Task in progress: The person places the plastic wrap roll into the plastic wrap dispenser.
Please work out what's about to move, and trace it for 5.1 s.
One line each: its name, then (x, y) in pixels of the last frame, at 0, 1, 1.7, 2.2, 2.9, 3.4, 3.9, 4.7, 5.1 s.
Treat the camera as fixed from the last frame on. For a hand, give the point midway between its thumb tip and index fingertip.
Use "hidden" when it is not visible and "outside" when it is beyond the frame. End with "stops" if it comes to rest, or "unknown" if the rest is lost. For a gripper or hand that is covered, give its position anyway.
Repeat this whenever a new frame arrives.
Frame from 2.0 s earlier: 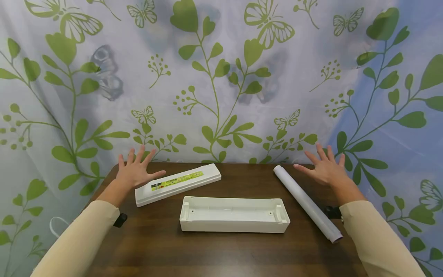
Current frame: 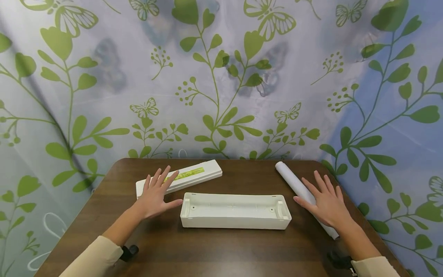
white plastic wrap roll: (305, 196) (305, 196) (305, 196) (308, 198) (308, 198) (308, 198) (307, 198) (301, 195) (297, 190)
left hand: (182, 187) (193, 201) (193, 206) stops
right hand: (304, 189) (316, 200) (318, 203) (319, 206) (319, 206) (319, 206) (318, 206) (313, 204) (311, 199)

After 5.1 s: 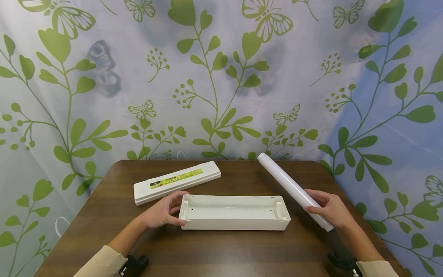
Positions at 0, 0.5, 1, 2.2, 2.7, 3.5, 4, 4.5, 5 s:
white plastic wrap roll: (294, 191) (287, 186) (277, 185) (252, 187) (245, 190) (237, 199) (235, 203) (235, 207) (234, 208)
right hand: (308, 200) (302, 195) (293, 194) (273, 194) (268, 197) (261, 204) (260, 206) (259, 209) (257, 209)

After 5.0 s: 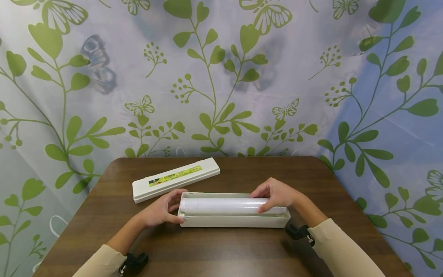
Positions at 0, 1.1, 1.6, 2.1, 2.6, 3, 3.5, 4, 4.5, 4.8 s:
right hand: (256, 206) (257, 207) (257, 207) (257, 208) (260, 207) (266, 203) (278, 197) (288, 196) (288, 200) (287, 203)

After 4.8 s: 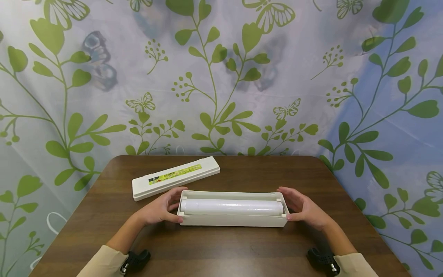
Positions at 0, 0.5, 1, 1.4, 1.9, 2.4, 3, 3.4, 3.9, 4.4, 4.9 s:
left hand: (188, 204) (183, 206) (174, 203) (168, 201) (155, 194) (148, 188) stops

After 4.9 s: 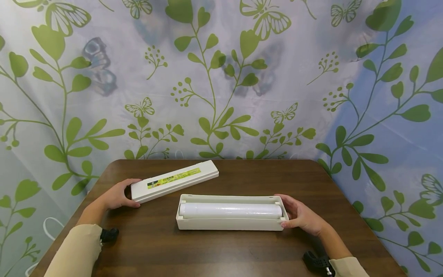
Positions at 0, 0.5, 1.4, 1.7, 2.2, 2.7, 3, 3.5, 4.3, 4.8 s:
white dispenser lid with yellow-green label: (175, 181) (176, 181) (175, 181) (175, 181) (175, 181) (176, 180) (178, 179) (184, 177) (195, 174) (200, 175)
left hand: (143, 193) (144, 193) (143, 194) (144, 195) (144, 193) (146, 192) (146, 192) (151, 190) (158, 189) (163, 190)
right hand: (281, 211) (281, 211) (281, 211) (281, 211) (281, 211) (281, 211) (281, 211) (282, 211) (281, 198) (271, 184)

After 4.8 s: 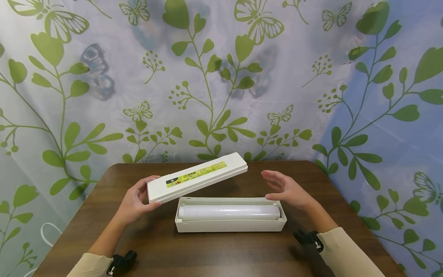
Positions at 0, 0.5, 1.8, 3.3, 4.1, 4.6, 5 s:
white dispenser lid with yellow-green label: (198, 177) (203, 179) (215, 184) (227, 190) (229, 197) stops
left hand: (161, 192) (164, 194) (174, 194) (184, 192) (188, 198) stops
right hand: (268, 185) (260, 175) (259, 176) (272, 189) (274, 197) stops

